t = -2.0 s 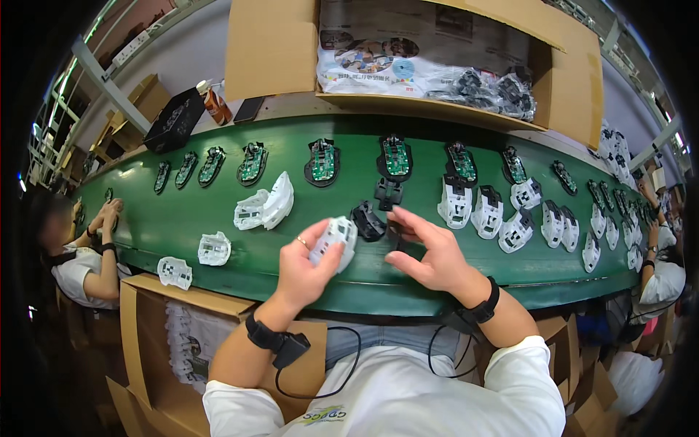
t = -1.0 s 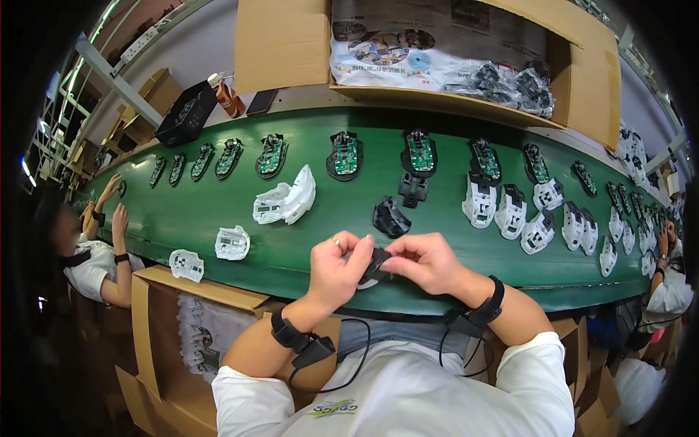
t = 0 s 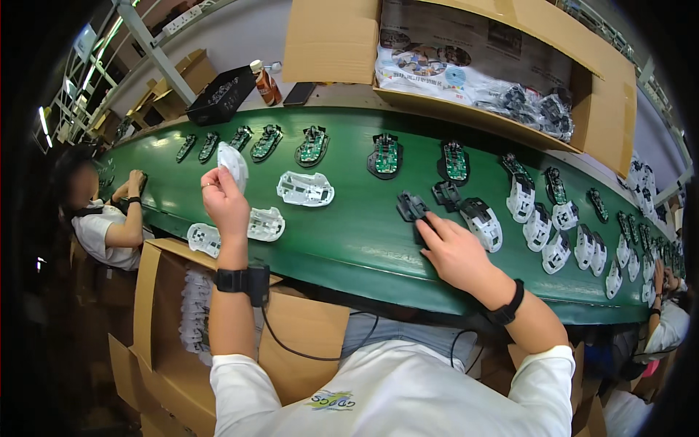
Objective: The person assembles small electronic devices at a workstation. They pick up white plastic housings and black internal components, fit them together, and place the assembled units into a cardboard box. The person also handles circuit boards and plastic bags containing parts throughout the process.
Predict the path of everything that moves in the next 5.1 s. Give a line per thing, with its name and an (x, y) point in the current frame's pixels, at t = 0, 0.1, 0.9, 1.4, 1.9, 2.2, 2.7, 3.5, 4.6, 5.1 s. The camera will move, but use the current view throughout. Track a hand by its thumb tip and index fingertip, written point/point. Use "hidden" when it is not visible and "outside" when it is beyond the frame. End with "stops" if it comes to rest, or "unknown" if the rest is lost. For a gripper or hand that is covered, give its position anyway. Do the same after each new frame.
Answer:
white mouse housing: (232, 166) (282, 169) (366, 218) (376, 236) (380, 230) (373, 237) (369, 242) (395, 247) (475, 235) (475, 235)
white mouse housing: (305, 189) (305, 189) (305, 189) (305, 189) (305, 189) (305, 189) (305, 189) (305, 189) (344, 212) (359, 230)
black plastic button piece: (422, 228) (421, 229) (410, 238) (393, 235) (392, 224) (384, 232) (384, 238) (402, 224) (475, 213) (475, 213)
black plastic button piece: (412, 206) (412, 206) (412, 206) (412, 206) (412, 206) (412, 206) (412, 206) (412, 206) (397, 233) (382, 230)
left hand: (229, 167)/(230, 170) (265, 166)/(267, 166) (358, 241)/(352, 232) (373, 230)/(369, 231) (393, 236)/(375, 232) (390, 247)/(372, 233) (386, 245)/(369, 240) (354, 221)/(350, 195) (357, 243)/(349, 200) (375, 241)/(367, 210)
right hand: (425, 251)/(422, 223) (405, 232)/(401, 214) (414, 259)/(406, 225) (389, 267)/(394, 216) (393, 258)/(397, 218) (389, 258)/(388, 219) (377, 261)/(385, 232) (414, 216)/(412, 222) (407, 241)/(408, 211) (387, 251)/(387, 213)

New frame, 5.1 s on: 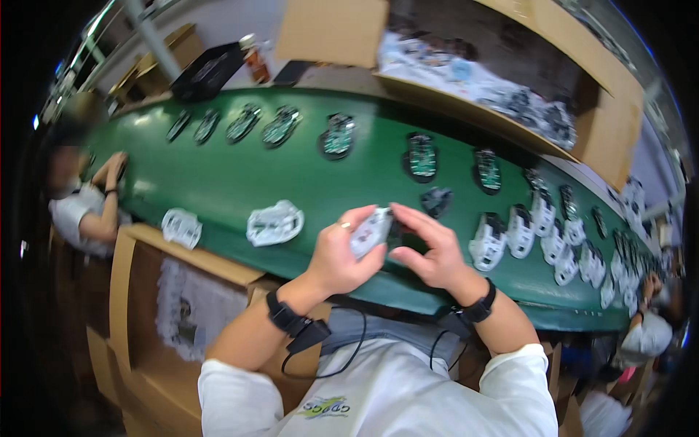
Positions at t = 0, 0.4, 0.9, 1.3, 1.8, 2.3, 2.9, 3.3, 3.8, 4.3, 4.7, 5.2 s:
white mouse housing: (370, 232) (407, 239) (400, 244) (394, 249) stops
black plastic button piece: (394, 233) (418, 227) (443, 221) (459, 217) stops
black plastic button piece: (436, 201) (436, 201) (436, 201) (436, 201) (436, 201) (436, 201) (436, 201) (436, 201) (436, 201) (436, 201) (436, 201) (507, 204)
newspaper sheet: (200, 308) (200, 308) (200, 308) (200, 308) (216, 309) (149, 302) (114, 342) (220, 431) hidden hidden hidden hidden
left hand: (384, 244)/(377, 208) (421, 251)/(408, 225) (412, 219)/(396, 224) (157, 253)/(173, 258) (265, 311)/(258, 302) (118, 275)/(115, 267) (109, 310)/(54, 283) outside (283, 365)/(283, 359) (266, 352)/(272, 350) (304, 434)/outside (366, 275)/(347, 218)
right hand: (396, 256)/(400, 214) (415, 252)/(413, 221) (419, 237)/(416, 239) (470, 200)/(469, 197) (459, 208)/(454, 205) (423, 219)/(419, 214) (131, 336)/(110, 297) (246, 348)/(239, 343) (234, 332)/(228, 329) (228, 350)/(231, 343) (475, 237)/(471, 222) (506, 215)/(510, 208)

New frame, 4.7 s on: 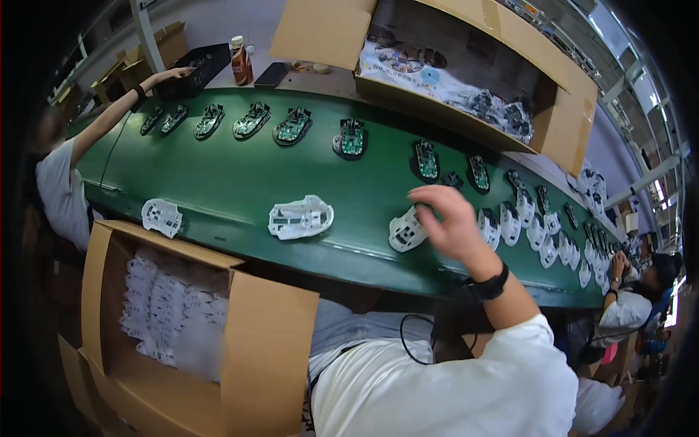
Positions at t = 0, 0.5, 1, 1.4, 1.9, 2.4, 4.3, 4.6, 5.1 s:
white mouse housing: (300, 217) (300, 217) (350, 181) (348, 192) (343, 208) (349, 203) (470, 202) stops
black plastic button piece: (451, 181) (451, 188) (397, 203) (403, 201) (410, 199) (417, 197) hidden hidden hidden
newspaper sheet: (437, 66) (437, 66) (437, 66) (437, 66) (437, 66) (437, 66) (440, 62) (462, 62) (489, 66)
left hand: (285, 434)/outside (324, 251)/(304, 199) (341, 199)/(334, 173) (345, 211)/(339, 178) (334, 211)/(332, 196) (346, 205)/(339, 186) (393, 67)/(396, 36) (386, 19)/(384, 19) (355, 57)/(369, 40)
right hand: (422, 212)/(416, 198) (454, 199)/(458, 193) (392, 211)/(395, 186) (402, 207)/(383, 183) (374, 244)/(375, 221) (401, 214)/(418, 178) (407, 183)/(407, 182) (404, 182)/(404, 179) (441, 142)/(496, 107)

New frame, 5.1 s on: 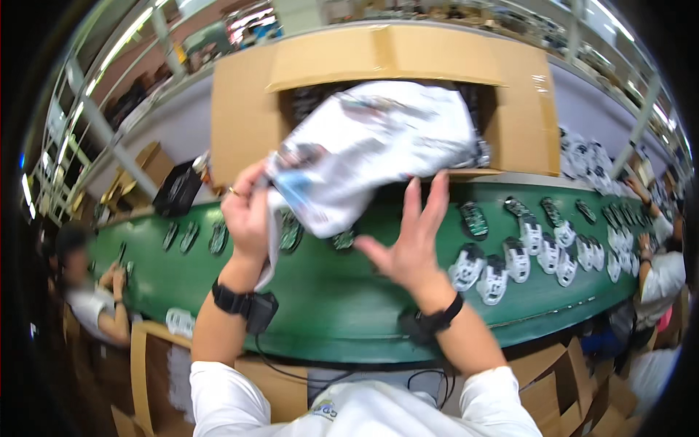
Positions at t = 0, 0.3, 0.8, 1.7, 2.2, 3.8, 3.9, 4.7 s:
newspaper sheet: (366, 147) (229, 282) outside hidden hidden hidden hidden hidden
bunch of bagged black parts: (456, 149) (456, 149) (456, 149) (456, 149) (456, 149) (466, 154) (465, 153) (193, 276)
left hand: (262, 186)/(267, 163) (221, 360)/(153, 327) outside (286, 413)/(282, 408) (287, 397)/(280, 368) (460, 176)/(458, 143) (461, 177)/(461, 144) (203, 272)/(188, 249)
right hand: (373, 228)/(408, 176) (220, 318)/(190, 274) (261, 417)/(264, 415) (258, 431)/(257, 427) (383, 372)/(383, 371) (465, 172)/(473, 151) (465, 172)/(473, 154) (201, 270)/(193, 249)

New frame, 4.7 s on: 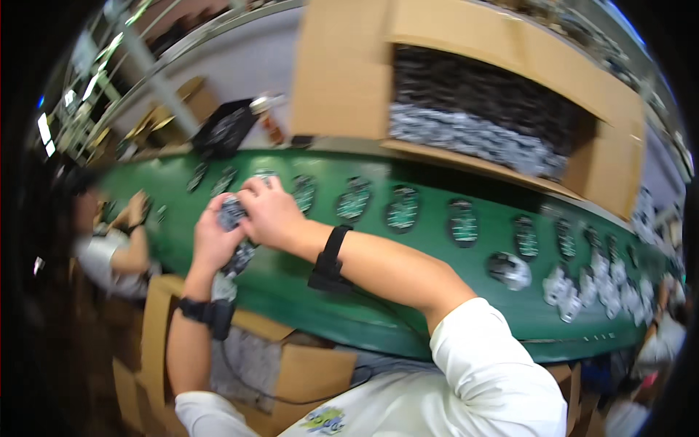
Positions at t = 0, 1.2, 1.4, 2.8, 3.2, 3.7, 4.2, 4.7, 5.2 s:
white mouse housing: (224, 288) (208, 302) (221, 353) hidden hidden hidden hidden hidden hidden
bunch of bagged black parts: (235, 227) (201, 248) stops
bagged black parts: hidden (408, 214) (344, 269) (224, 252) (224, 252) (224, 252) (224, 252) (224, 252) hidden
bagged black parts: hidden hidden hidden hidden hidden (459, 62) (437, 75) (436, 77) (457, 83)
left hand: (247, 224)/(232, 196) (217, 322)/(206, 314) (227, 361)/(216, 353) (262, 239)/(263, 218) (262, 243)/(261, 221) (264, 241)/(261, 221) (269, 238)/(265, 220) (271, 239)/(268, 222) (261, 224)/(258, 211)
right hand: (246, 222)/(241, 197) (438, 203)/(432, 188) (350, 256)/(339, 244) (462, 59)/(454, 28) (449, 77)/(447, 50) (444, 68)/(455, 43) (433, 95)/(430, 55) (431, 85)/(431, 65) (463, 76)/(472, 80)

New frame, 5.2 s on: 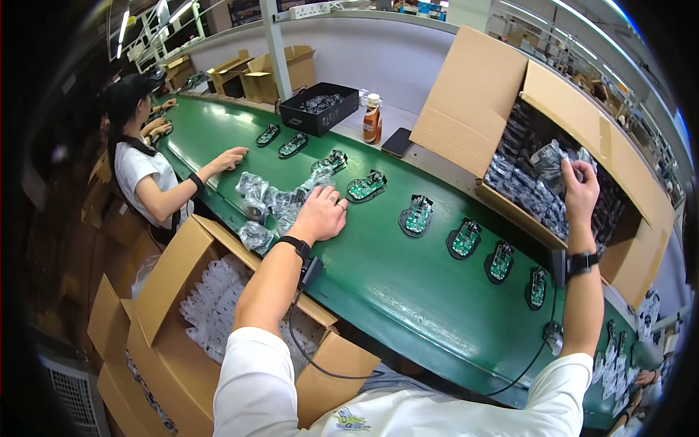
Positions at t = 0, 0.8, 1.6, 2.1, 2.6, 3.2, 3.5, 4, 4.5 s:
bagged black parts: (555, 164) (321, 192) hidden hidden hidden hidden hidden hidden hidden
small clear plastic bag: hidden hidden (478, 241) (295, 195) (299, 193) (422, 270) (393, 263) (358, 210) (392, 269)
black plastic button piece: hidden hidden hidden hidden hidden (426, 265) (400, 258) (362, 216) (367, 234)
left hand: (341, 215)/(343, 201) (320, 251)/(336, 219) (344, 213)/(344, 173) (296, 198)/(295, 185) (302, 202)/(293, 191) (400, 268)/(406, 261) (381, 250)/(381, 249) (332, 208)/(330, 206) (318, 217)/(301, 202)
right hand: (565, 162)/(568, 167) (451, 197)/(446, 186) (481, 253)/(483, 233) (387, 266)/(386, 257) (399, 303)/(396, 290) (423, 272)/(416, 265) (405, 272)/(405, 263) (377, 198)/(376, 195) (383, 245)/(388, 228)

